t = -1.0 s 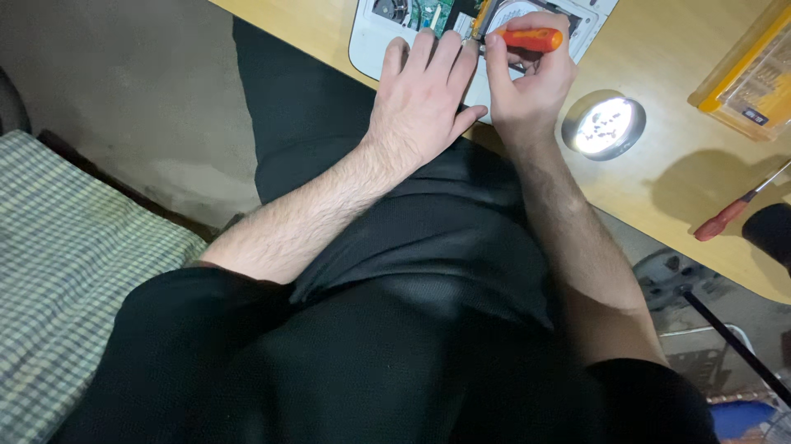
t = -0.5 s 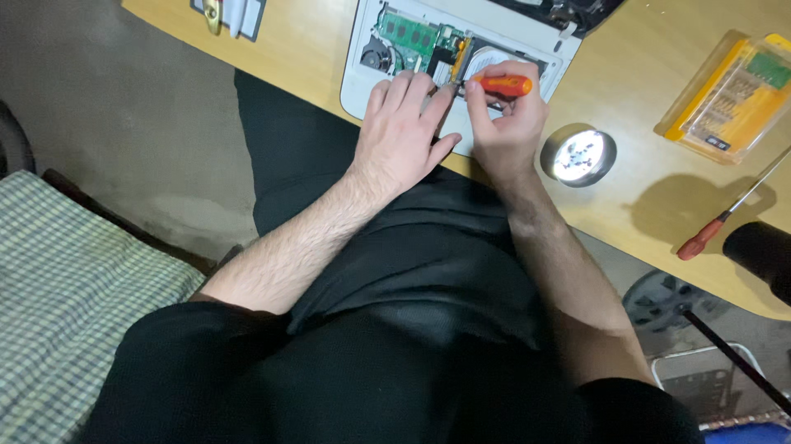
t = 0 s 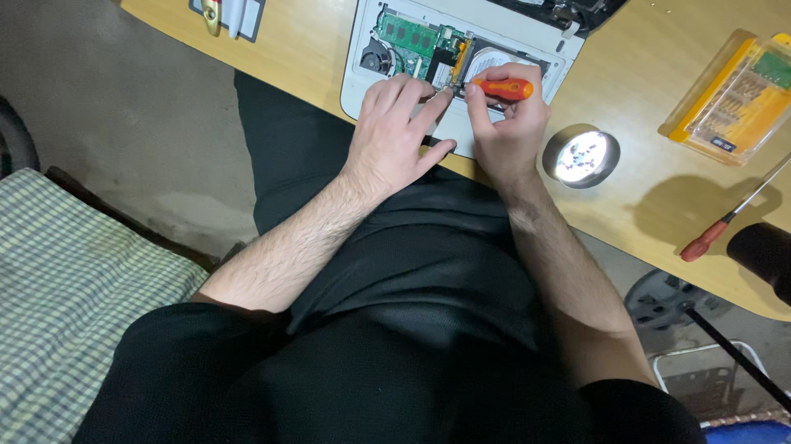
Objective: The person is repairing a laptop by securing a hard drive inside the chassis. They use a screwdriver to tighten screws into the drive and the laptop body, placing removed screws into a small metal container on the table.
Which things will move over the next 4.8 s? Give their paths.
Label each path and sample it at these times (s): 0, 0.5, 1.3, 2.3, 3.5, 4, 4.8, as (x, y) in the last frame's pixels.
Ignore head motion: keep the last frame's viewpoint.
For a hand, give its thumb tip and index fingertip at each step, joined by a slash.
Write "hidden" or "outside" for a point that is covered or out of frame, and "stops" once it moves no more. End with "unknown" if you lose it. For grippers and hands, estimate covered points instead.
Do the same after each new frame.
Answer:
orange-handled precision screwdriver: (501, 89) (497, 92) hidden (469, 86) (467, 89) (468, 86) (459, 87)
right hand: (471, 83)/(487, 75) (469, 86)/(481, 77) (456, 70)/(494, 76) (474, 89)/(500, 79) (467, 81)/(512, 90) (473, 72)/(507, 86) (463, 90)/(481, 88)

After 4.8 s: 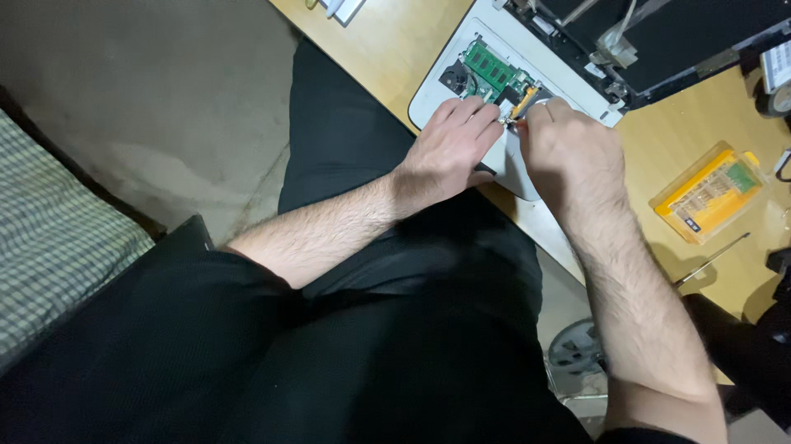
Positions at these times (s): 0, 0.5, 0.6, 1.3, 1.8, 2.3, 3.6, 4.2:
orange-handled precision screwdriver: (520, 123) (520, 126) (522, 125) (523, 125) (531, 161) (539, 199) (589, 236) (591, 132)
left hand: (488, 175)/(498, 132) (485, 178)/(494, 132) (483, 177)/(492, 134) (490, 175)/(498, 126) (489, 176)/(496, 127) (500, 174)/(502, 156) (510, 158)/(512, 107) (523, 164)/(532, 110)
right hand: (526, 127)/(538, 130) (522, 134)/(534, 131) (525, 129)/(537, 134) (527, 119)/(540, 134) (528, 109)/(541, 121) (526, 191)/(531, 179) (582, 228)/(585, 216) (576, 114)/(584, 121)

